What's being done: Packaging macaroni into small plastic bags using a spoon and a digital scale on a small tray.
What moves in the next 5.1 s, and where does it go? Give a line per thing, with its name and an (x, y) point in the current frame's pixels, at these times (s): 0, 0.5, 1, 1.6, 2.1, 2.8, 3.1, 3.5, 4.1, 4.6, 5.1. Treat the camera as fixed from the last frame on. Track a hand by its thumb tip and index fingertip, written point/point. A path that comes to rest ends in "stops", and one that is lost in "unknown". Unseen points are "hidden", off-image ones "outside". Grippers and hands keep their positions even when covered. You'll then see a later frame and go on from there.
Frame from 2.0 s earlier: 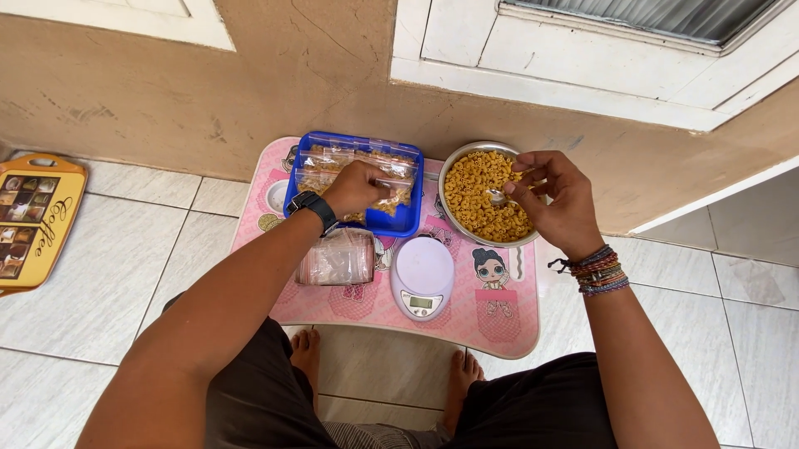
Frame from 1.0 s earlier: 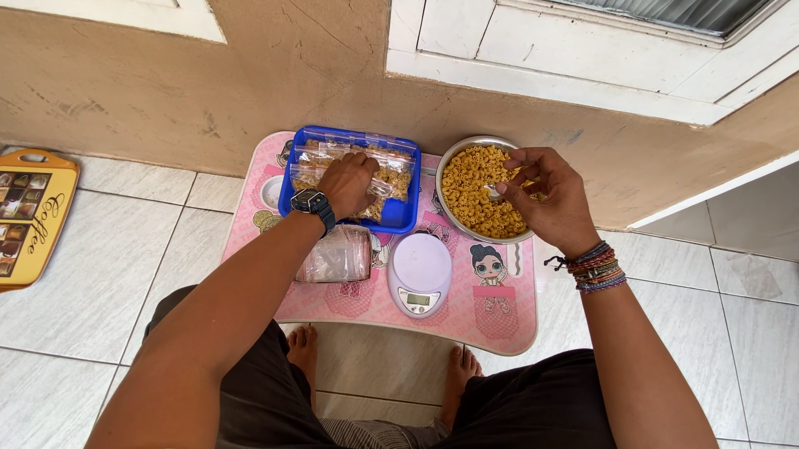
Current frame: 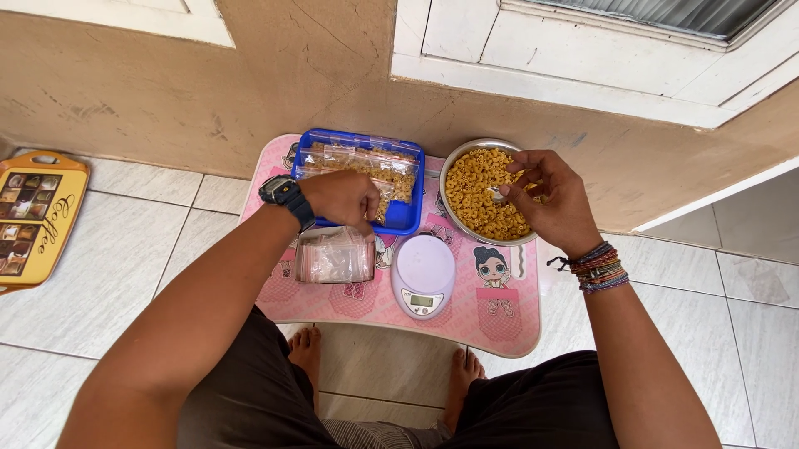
metal spoon: (498, 195) (498, 195) (498, 195) (498, 195) (498, 195) (498, 195) (498, 195) (498, 195) (498, 195) (527, 204) (531, 199)
small clear zip bag: hidden hidden hidden (442, 182) (464, 214) (446, 212) (443, 208) (447, 211) (443, 211) (437, 204) (438, 201)
left hand: (369, 243)/(365, 223) (344, 263)/(344, 247) (351, 233)/(354, 234) (419, 166)/(424, 160) (442, 231)/(457, 158) (453, 238)/(460, 189) (452, 233)/(456, 187) (456, 237)/(458, 191) (452, 232)/(458, 196) (449, 216)/(446, 186) (450, 214)/(445, 185)
right hand: (503, 189)/(515, 157) (502, 191)/(514, 159) (500, 191)/(510, 165) (455, 211)/(456, 202) (465, 207)/(469, 185) (459, 205)/(470, 170) (467, 203)/(467, 179) (463, 210)/(466, 188) (465, 212)/(471, 188) (546, 191)/(556, 179) (557, 207)/(563, 200)

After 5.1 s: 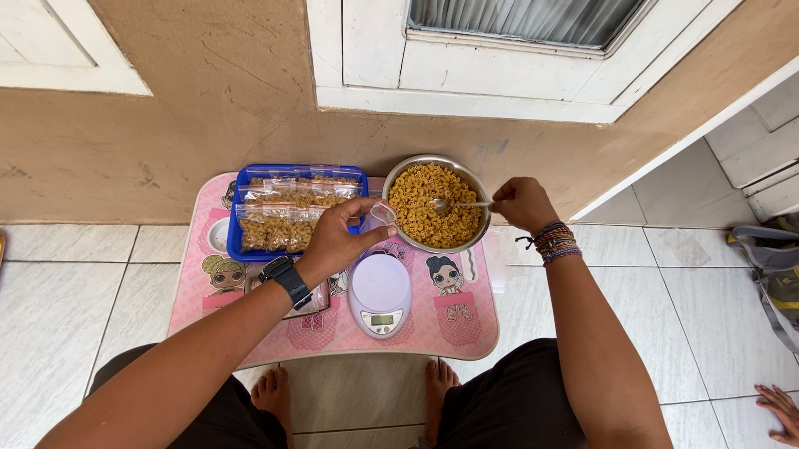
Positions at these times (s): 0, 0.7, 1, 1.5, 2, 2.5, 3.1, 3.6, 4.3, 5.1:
metal spoon: (468, 205) (462, 200) (462, 199) (460, 187) (433, 187) (458, 178) (466, 201) (467, 196) (452, 185) (436, 182)
right hand: (492, 208)/(497, 201) (486, 180)/(476, 187) (497, 178)/(484, 184) (501, 166)/(488, 172) (470, 163)/(455, 169) (506, 153)/(492, 157) (490, 180)/(481, 187) (504, 173)/(492, 181) (492, 160)/(477, 168) (487, 152)/(469, 156)

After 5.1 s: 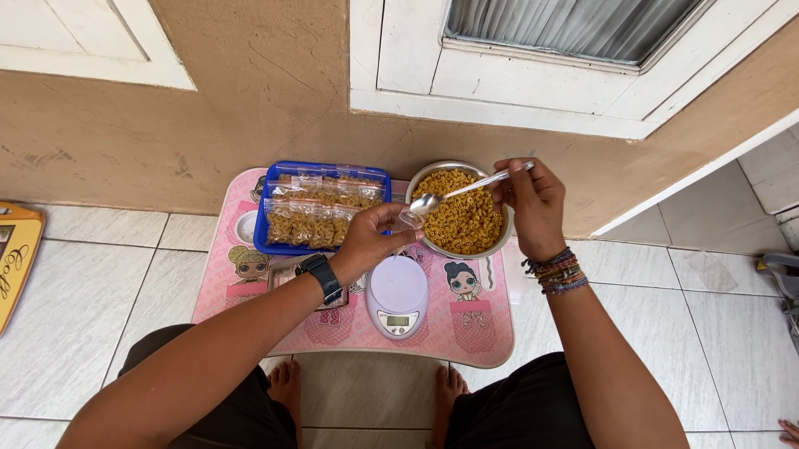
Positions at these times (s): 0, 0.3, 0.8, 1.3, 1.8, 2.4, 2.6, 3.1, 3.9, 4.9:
metal spoon: (467, 188) (500, 184) (485, 211) (488, 204) (486, 190) (453, 197) (478, 184) (492, 206) (492, 205) (463, 197)
right hand: (519, 162)/(500, 165) (549, 165)/(532, 170) (512, 192)/(503, 199) (527, 184)/(514, 191) (532, 169)/(516, 175) (496, 172)/(480, 175) (530, 160)/(513, 165) (520, 187)/(512, 193) (527, 186)/(515, 193) (507, 171)/(489, 177)

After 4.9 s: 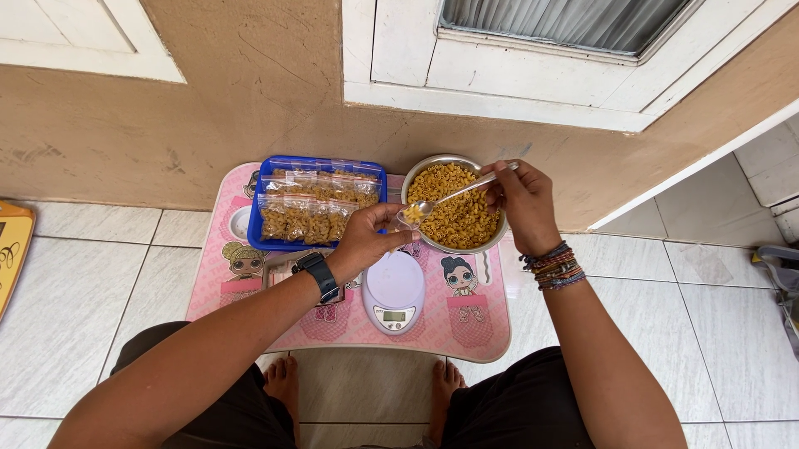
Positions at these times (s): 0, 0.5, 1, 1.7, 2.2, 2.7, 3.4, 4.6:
metal spoon: (459, 191) (482, 182) (468, 203) (476, 198) (468, 187) (460, 186) (477, 200) (480, 190)
right hand: (503, 164)/(486, 170) (529, 159)/(512, 165) (493, 183)/(485, 190) (511, 177)/(500, 185) (505, 172)/(491, 179) (507, 161)/(491, 166) (505, 182)/(498, 189) (522, 168)/(505, 176)

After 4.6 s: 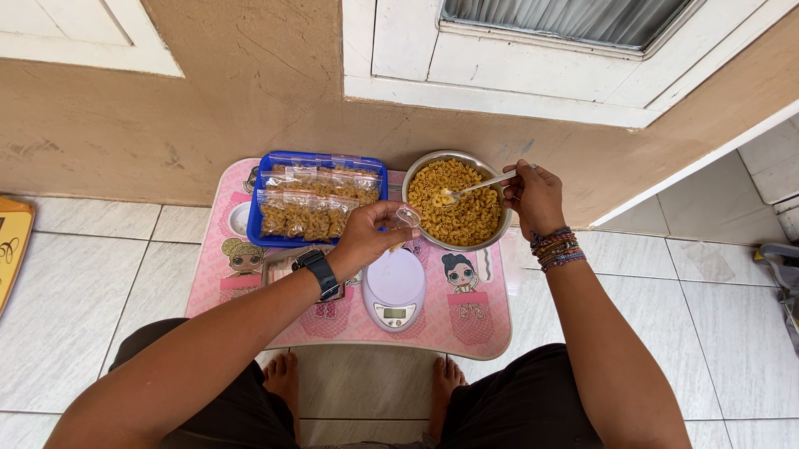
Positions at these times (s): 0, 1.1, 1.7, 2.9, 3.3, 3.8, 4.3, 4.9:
metal spoon: (482, 185) (489, 180) (472, 201) (472, 185) (451, 191) (483, 180) (467, 197) (484, 190)
right hand: (524, 163)/(507, 171) (535, 157)/(516, 165) (504, 180)/(494, 190) (517, 158)/(498, 167) (495, 160)/(476, 165) (531, 157)/(513, 164) (492, 179)/(485, 187) (524, 170)/(510, 177)

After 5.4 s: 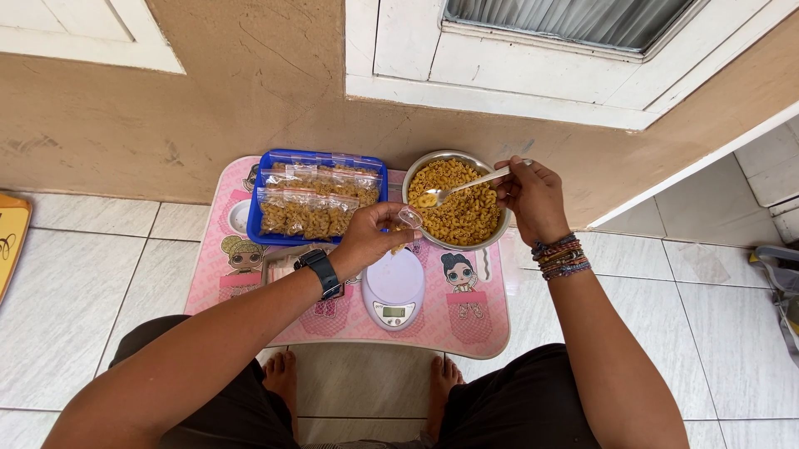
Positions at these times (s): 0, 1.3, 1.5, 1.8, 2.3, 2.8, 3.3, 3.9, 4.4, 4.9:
metal spoon: (473, 183) (487, 207) (492, 208) (490, 209) (487, 209) (495, 206) stops
left hand: (418, 239)/(410, 211) (412, 221)/(419, 218) (419, 242)/(423, 224) (413, 249)/(424, 223) (412, 248)/(426, 223) (413, 254)/(430, 228) (421, 265)/(432, 238) (421, 261)/(427, 245) (418, 263)/(419, 249) (411, 265)/(413, 252)
right hand: (518, 159)/(499, 167) (523, 198)/(526, 202) (527, 201)/(530, 206) (527, 203)/(531, 208) (526, 199)/(538, 205) (446, 206)/(444, 193) (430, 229)/(429, 222) stops

